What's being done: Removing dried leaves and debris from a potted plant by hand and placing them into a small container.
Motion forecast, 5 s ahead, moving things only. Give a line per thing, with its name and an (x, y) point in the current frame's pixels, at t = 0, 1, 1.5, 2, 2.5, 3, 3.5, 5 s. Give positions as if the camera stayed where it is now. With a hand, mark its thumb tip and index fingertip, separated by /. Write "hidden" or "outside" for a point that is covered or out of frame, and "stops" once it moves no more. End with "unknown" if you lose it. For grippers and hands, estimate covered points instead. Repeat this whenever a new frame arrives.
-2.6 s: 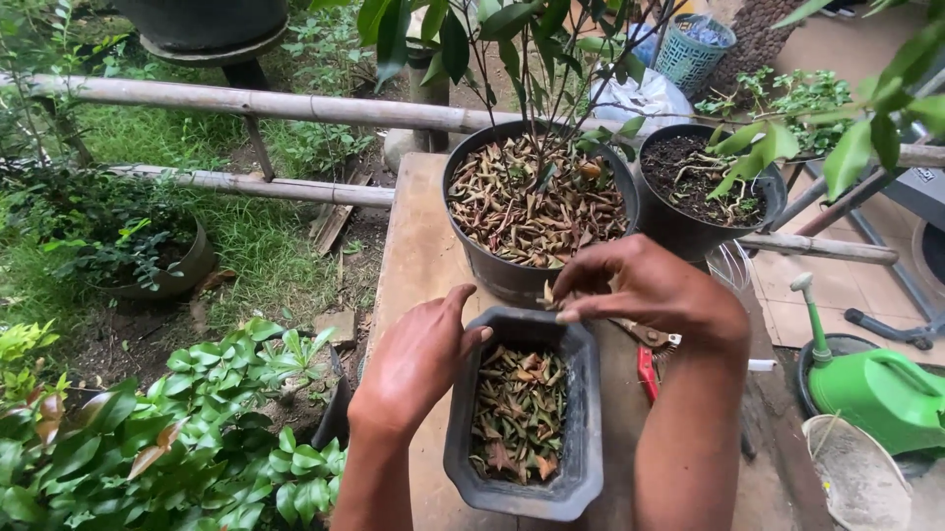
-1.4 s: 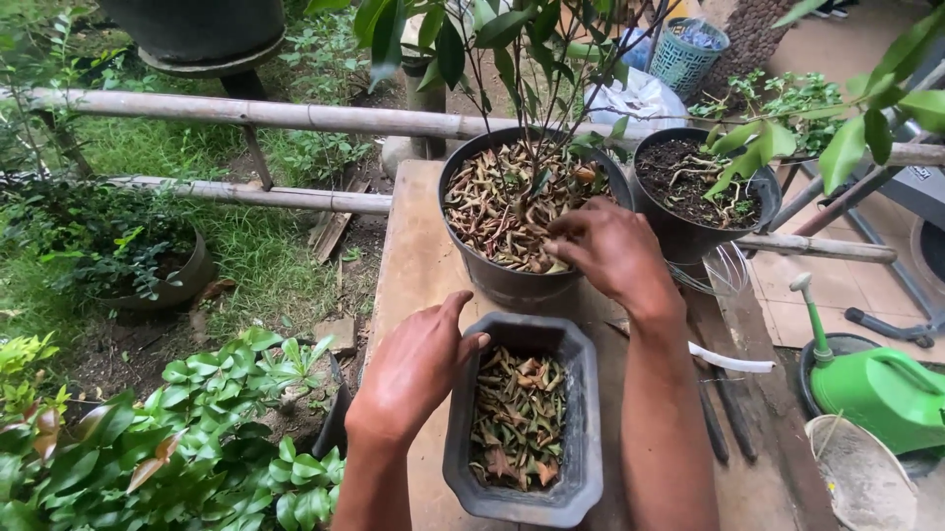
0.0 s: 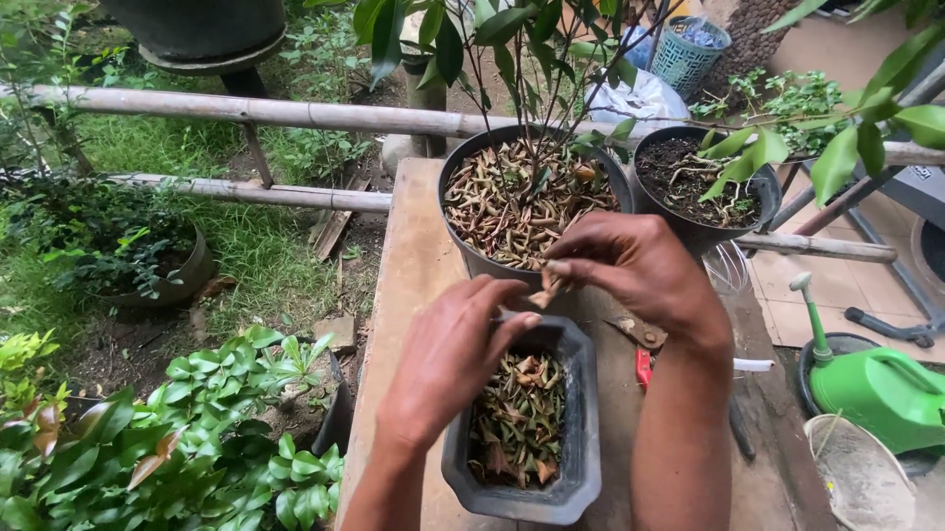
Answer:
left hand: (532, 320)/(527, 291) (502, 368)/(490, 349) (501, 356)/(493, 320) (499, 355)/(494, 308) (498, 352)/(493, 308) (496, 350)/(485, 302) stops
right hand: (556, 264)/(544, 255) (533, 332)/(537, 332) (549, 243)/(548, 209) (547, 240)/(550, 222) (571, 233)/(579, 226) (584, 237)/(584, 220) (564, 251)/(553, 209) (565, 232)/(561, 213)

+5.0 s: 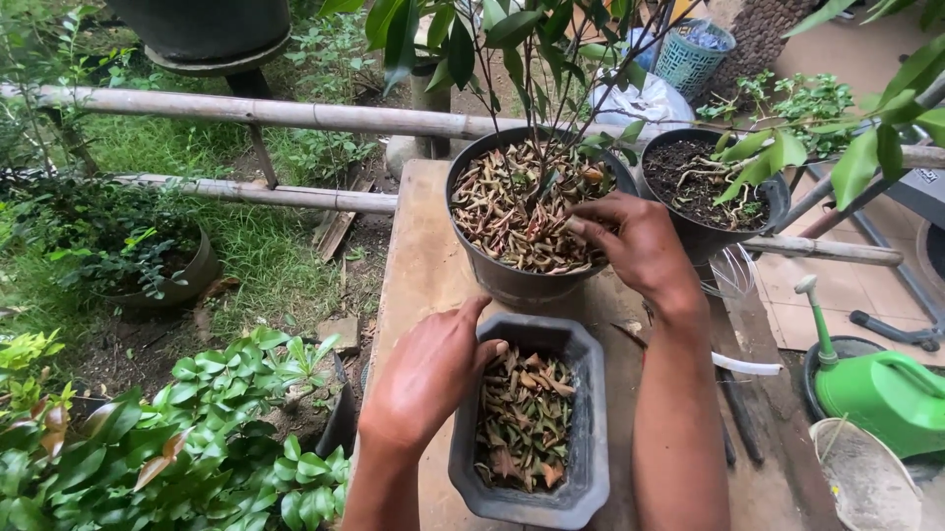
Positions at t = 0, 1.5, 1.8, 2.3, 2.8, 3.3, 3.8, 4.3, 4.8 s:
grey rectangular plastic container: (529, 420) (529, 419) (530, 420) (529, 421) (527, 423) (490, 405) (448, 371) (449, 358) (446, 355)
left hand: (500, 348)/(489, 297) (543, 362)/(523, 370) (528, 372)/(499, 382) (501, 360)/(480, 332) (478, 366)/(460, 341) (441, 348)/(433, 322) (400, 323)/(393, 306) (403, 313)/(394, 295) (409, 314)/(393, 284)
right hand: (572, 232)/(567, 213) (558, 322)/(549, 317) (551, 324)/(553, 323) (552, 337)/(540, 322) (544, 340)/(527, 316) (523, 321)/(503, 301) (625, 219)/(614, 201) (572, 230)/(569, 219) (588, 196)/(588, 186)

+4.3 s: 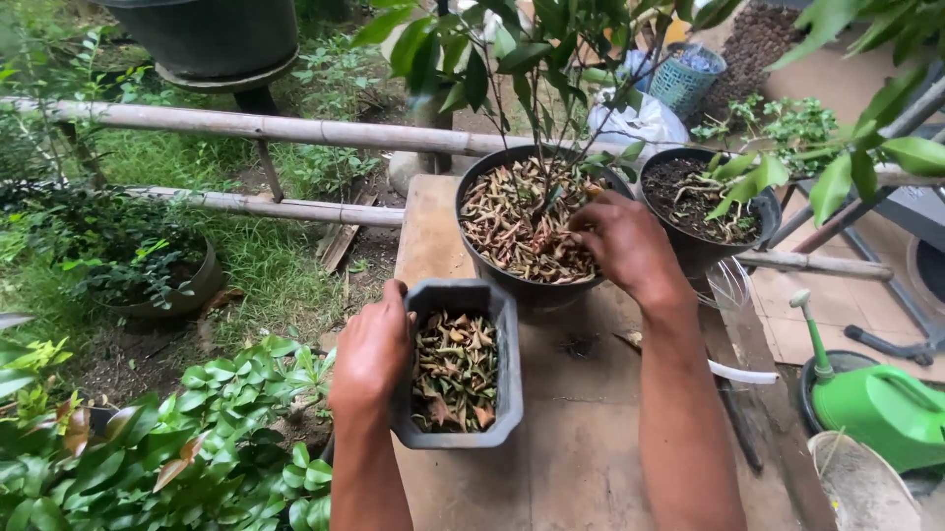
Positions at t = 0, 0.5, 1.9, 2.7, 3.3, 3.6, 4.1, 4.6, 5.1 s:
left hand: (411, 320)/(402, 302) (417, 320)/(401, 292) (412, 320)/(400, 287) stops
right hand: (573, 241)/(570, 231) (589, 209)/(588, 200) (466, 319)/(457, 303) (567, 219)/(570, 212) (518, 254)/(503, 234) (486, 257)/(466, 232) (520, 218)/(518, 202) (504, 269)/(496, 249) (462, 294)/(454, 282)

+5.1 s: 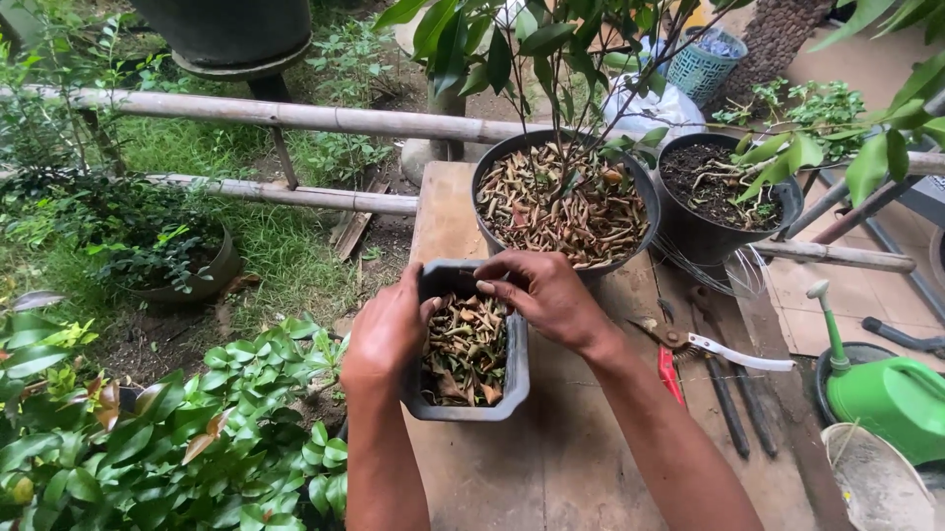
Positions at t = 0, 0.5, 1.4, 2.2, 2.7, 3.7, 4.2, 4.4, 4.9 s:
right hand: (481, 282)/(473, 270) (517, 279)/(500, 263) (599, 229)/(603, 216) (619, 238)/(624, 227) (587, 223)/(584, 215) (613, 220)/(611, 211) (588, 220)/(589, 199) (505, 321)/(495, 300) (600, 227)/(599, 211)

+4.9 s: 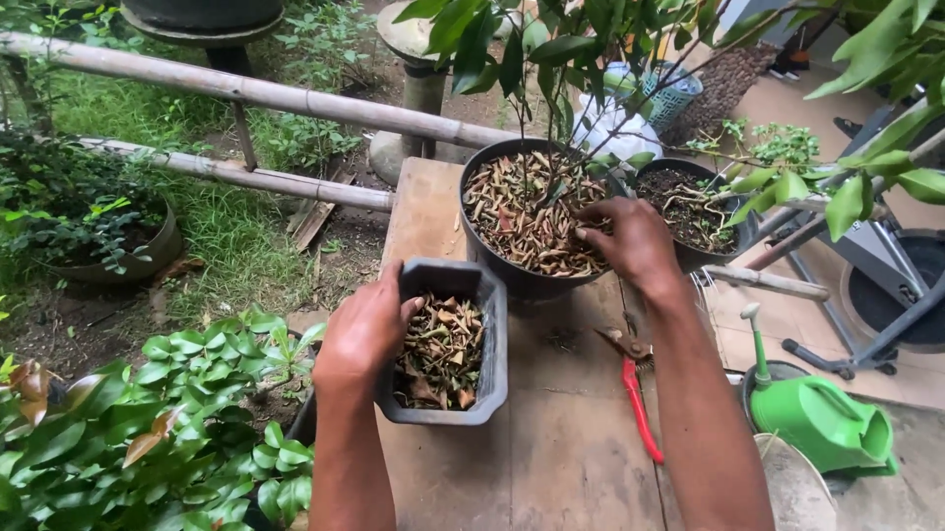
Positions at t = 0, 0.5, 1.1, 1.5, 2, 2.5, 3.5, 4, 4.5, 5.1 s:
right hand: (578, 237)/(578, 222) (543, 265)/(543, 252) (619, 231)/(598, 220) (594, 225)/(594, 217) (587, 211)/(591, 205) (503, 278)/(504, 266) (590, 244)/(592, 233) (597, 223)/(596, 207) (497, 281)/(494, 265) (515, 266)/(510, 259)

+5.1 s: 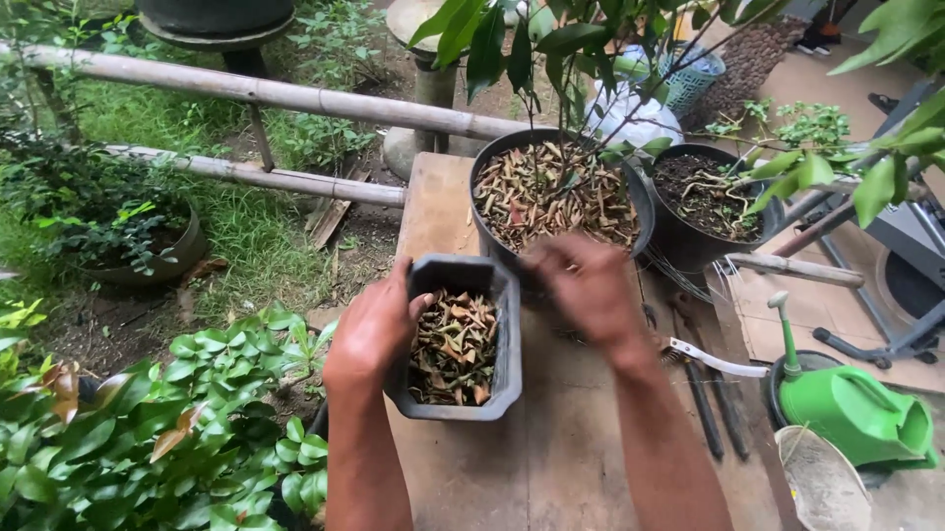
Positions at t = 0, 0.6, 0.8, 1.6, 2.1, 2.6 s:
right hand: (528, 262)/(523, 254) (597, 216)/(605, 211) (601, 208)/(610, 204) (575, 247)/(570, 229) (569, 235)/(565, 224) (515, 236)/(519, 230)

